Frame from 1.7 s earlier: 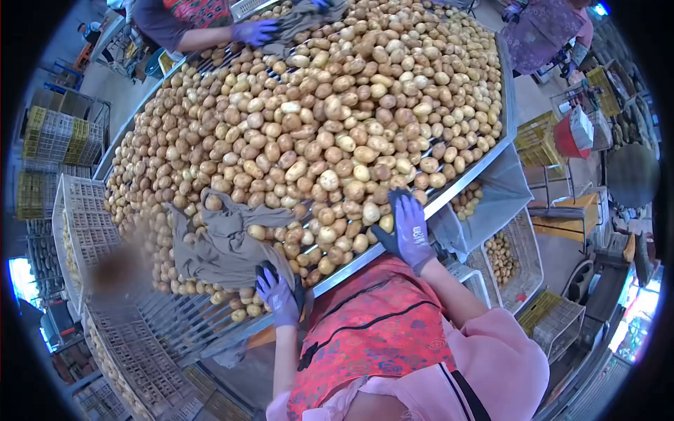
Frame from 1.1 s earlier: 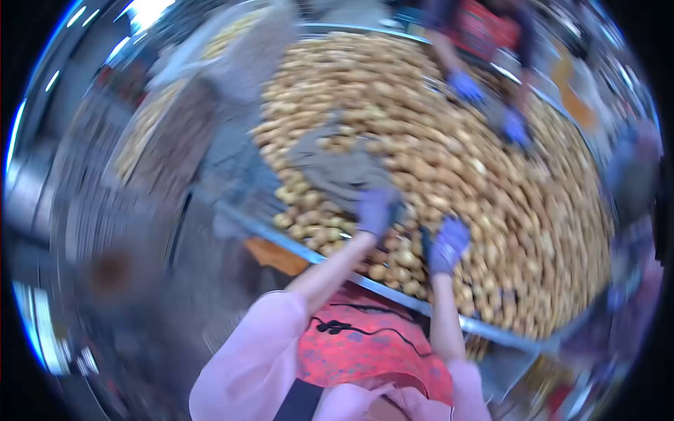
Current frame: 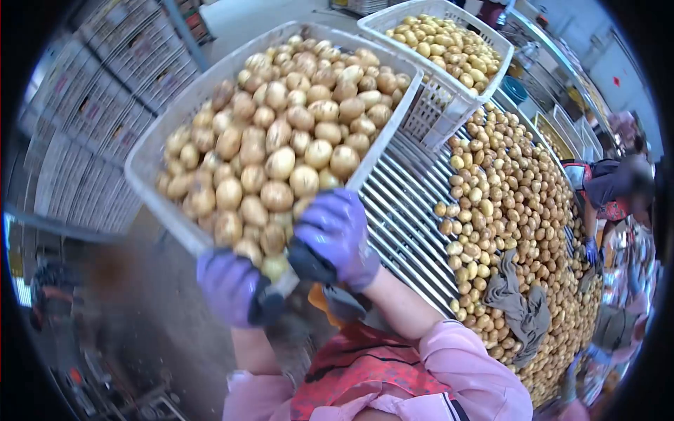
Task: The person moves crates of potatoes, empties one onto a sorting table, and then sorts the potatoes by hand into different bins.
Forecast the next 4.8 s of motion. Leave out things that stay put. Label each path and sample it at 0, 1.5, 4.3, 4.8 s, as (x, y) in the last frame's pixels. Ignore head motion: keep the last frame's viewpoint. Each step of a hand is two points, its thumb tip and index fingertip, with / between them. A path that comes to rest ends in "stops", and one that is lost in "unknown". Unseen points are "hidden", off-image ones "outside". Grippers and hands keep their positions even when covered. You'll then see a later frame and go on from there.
white plastic crate: (437, 65) hidden hidden (534, 150)
beige slatted crate of potatoes: (274, 147) hidden (491, 175) (473, 215)

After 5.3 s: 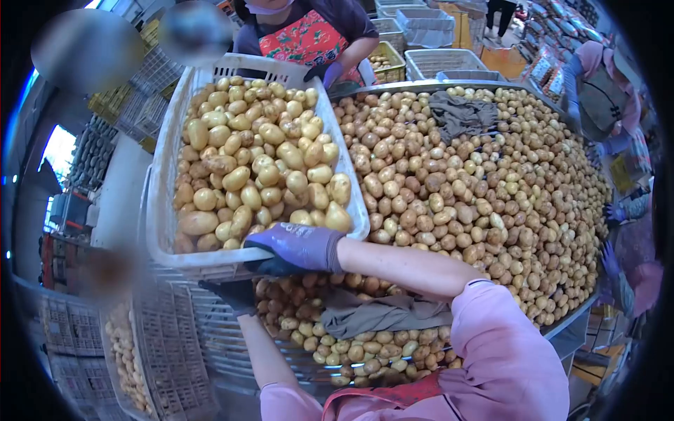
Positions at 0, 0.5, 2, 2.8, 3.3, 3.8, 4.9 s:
white plastic crate: (256, 166) (317, 166) (504, 131) (409, 279) outside hidden outside
left hand: (226, 274)/(223, 253) (229, 273)/(214, 263) (458, 321)/(438, 331) outside unknown
right hand: (258, 260)/(250, 251) (364, 276)/(349, 272) (527, 303)/(508, 307) (388, 388)/(377, 384) (449, 394)/(439, 392) outside (286, 373)/(273, 365)

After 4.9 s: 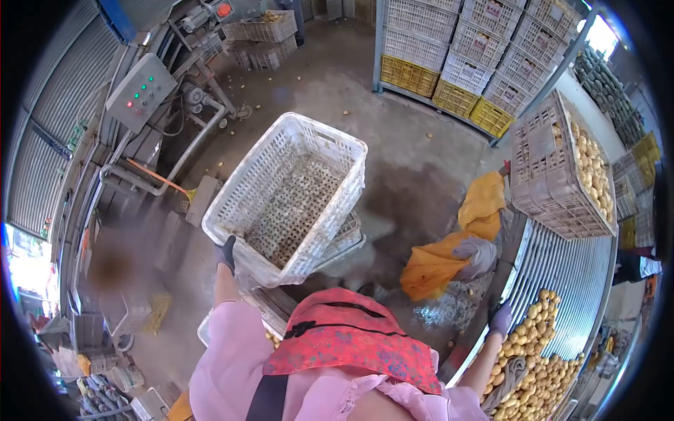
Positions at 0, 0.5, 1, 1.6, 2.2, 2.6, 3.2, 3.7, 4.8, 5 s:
white plastic crate: (286, 198) (294, 180) (275, 104) (272, 100) (272, 68) (264, 52) (267, 58) (272, 49) (264, 28) (265, 26)
left hand: (235, 240)/(227, 235) (242, 238)/(229, 224) (237, 136)/(224, 130) (230, 134)/(222, 130) (238, 91)/(230, 89) (235, 72)/(226, 70) (234, 74)/(227, 74) (240, 62)/(234, 64) (249, 41)/(243, 45) (252, 38)/(247, 42)
right hand: (501, 304)/(512, 297) (505, 304)/(496, 310) (469, 226)/(467, 233) (441, 191)/(438, 199) (362, 74)/(365, 78) (337, 76)/(342, 81) (358, 84)/(356, 86) (371, 87)/(368, 85) (320, 63)/(319, 67) (311, 44)/(314, 48)

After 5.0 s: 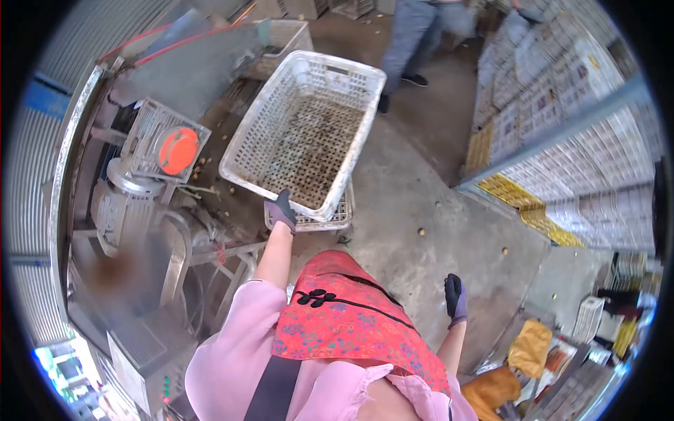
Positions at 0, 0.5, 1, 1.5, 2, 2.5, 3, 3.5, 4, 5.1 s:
white plastic crate: (305, 135) (334, 153) hidden hidden hidden hidden hidden hidden hidden hidden
left hand: (287, 190)/(273, 189) (332, 188)/(320, 176) (465, 320)/(473, 309) outside outside outside outside outside outside outside
right hand: (449, 282)/(447, 278) (397, 414)/(393, 413) outside outside outside outside outside outside outside outside

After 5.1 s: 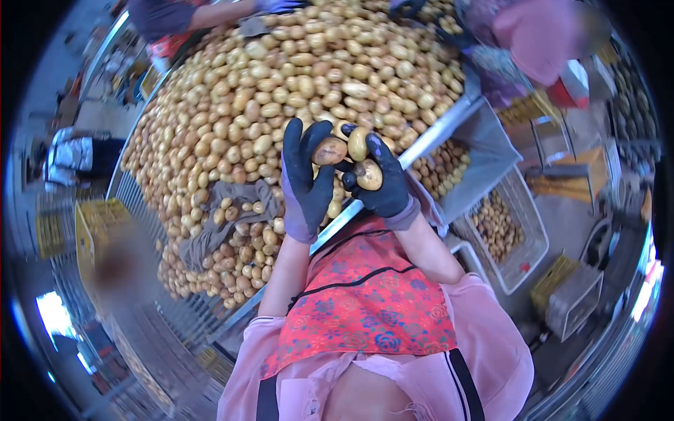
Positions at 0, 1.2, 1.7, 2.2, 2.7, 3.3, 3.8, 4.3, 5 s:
oval yellow potato: hidden hidden hidden (288, 42) (302, 64) (291, 60) (331, 135) hidden hidden
left hand: (329, 170)/(303, 123) (310, 127)/(304, 108) (268, 50)/(253, 42) (268, 110)/(254, 108) (266, 75)/(259, 68) (235, 74)/(237, 73) (276, 141)/(279, 137) (301, 143)/(289, 127) (346, 155)/(344, 132)
right hand: (370, 152)/(348, 130) (387, 55)/(400, 35) (296, 19)/(300, 9) (286, 47)/(283, 39) (300, 66)/(296, 60) (294, 63)/(289, 54) (340, 123)/(325, 118) (512, 215)/(513, 214) (454, 139)/(458, 133)

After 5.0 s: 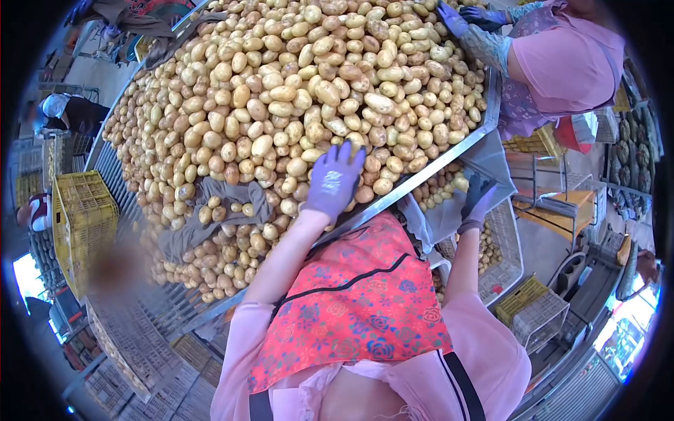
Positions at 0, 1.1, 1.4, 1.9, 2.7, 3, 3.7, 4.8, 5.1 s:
small yellow potato: hidden hidden hidden hidden hidden (261, 228) (295, 220) (307, 247) (356, 237)
handful of small potatoes: hidden hidden hidden hidden hidden hidden (337, 138) (312, 227) (348, 219)
left hand: (355, 175)/(357, 150) (318, 144)/(304, 125) (312, 148)/(299, 132) (305, 193)/(294, 183) (287, 162)/(286, 144) (267, 233)/(265, 218) (291, 222)/(296, 213) (313, 255)/(282, 227) (302, 222)/(281, 212)
right hand: (465, 174)/(469, 167) (449, 174)/(458, 162) (336, 156)/(331, 137) (329, 149)/(313, 129) (325, 140)/(310, 136) (321, 145)/(309, 139) (345, 129)/(331, 121) (314, 239)/(297, 237) (363, 219)/(342, 210)

